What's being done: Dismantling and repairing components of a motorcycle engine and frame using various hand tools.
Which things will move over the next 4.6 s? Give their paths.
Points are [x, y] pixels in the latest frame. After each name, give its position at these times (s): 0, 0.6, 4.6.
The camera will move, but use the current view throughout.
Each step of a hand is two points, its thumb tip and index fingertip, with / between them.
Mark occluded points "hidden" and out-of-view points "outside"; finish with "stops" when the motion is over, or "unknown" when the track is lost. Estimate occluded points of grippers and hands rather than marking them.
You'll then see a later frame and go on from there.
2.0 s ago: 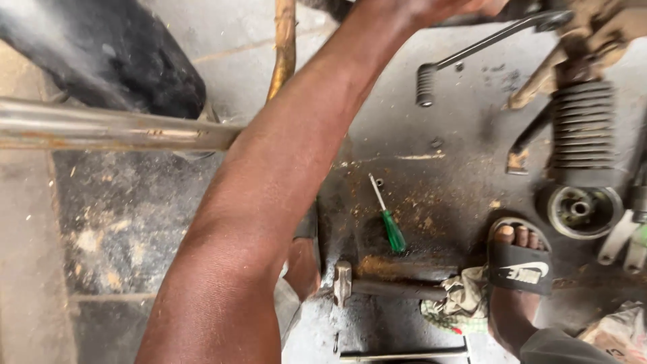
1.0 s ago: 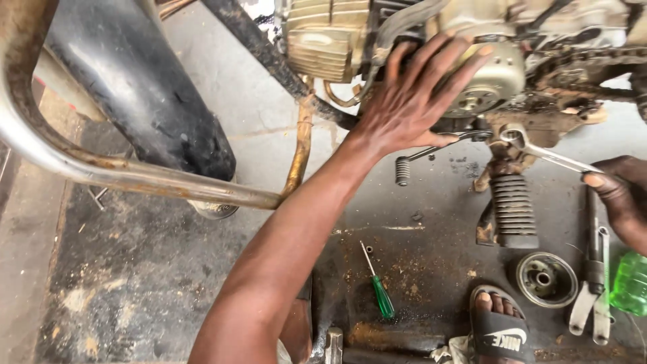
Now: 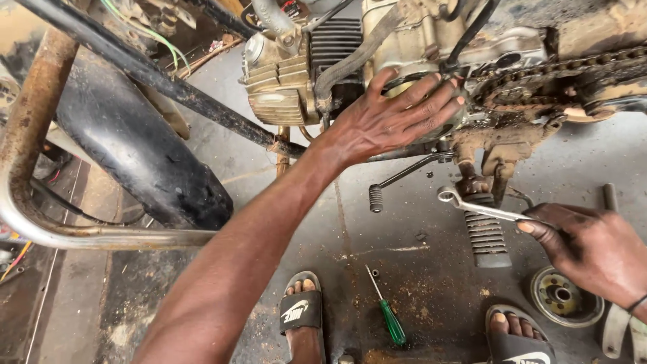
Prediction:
silver ring spanner: [495, 212] [517, 188] hidden
round olive-metal flywheel rotor: [423, 104] [433, 104] [450, 100]
left hand: [408, 109]/[453, 103] [406, 110]/[432, 95] [409, 94]/[455, 88]
right hand: [525, 229]/[533, 221] [550, 204]/[556, 206] [484, 229]/[503, 217]

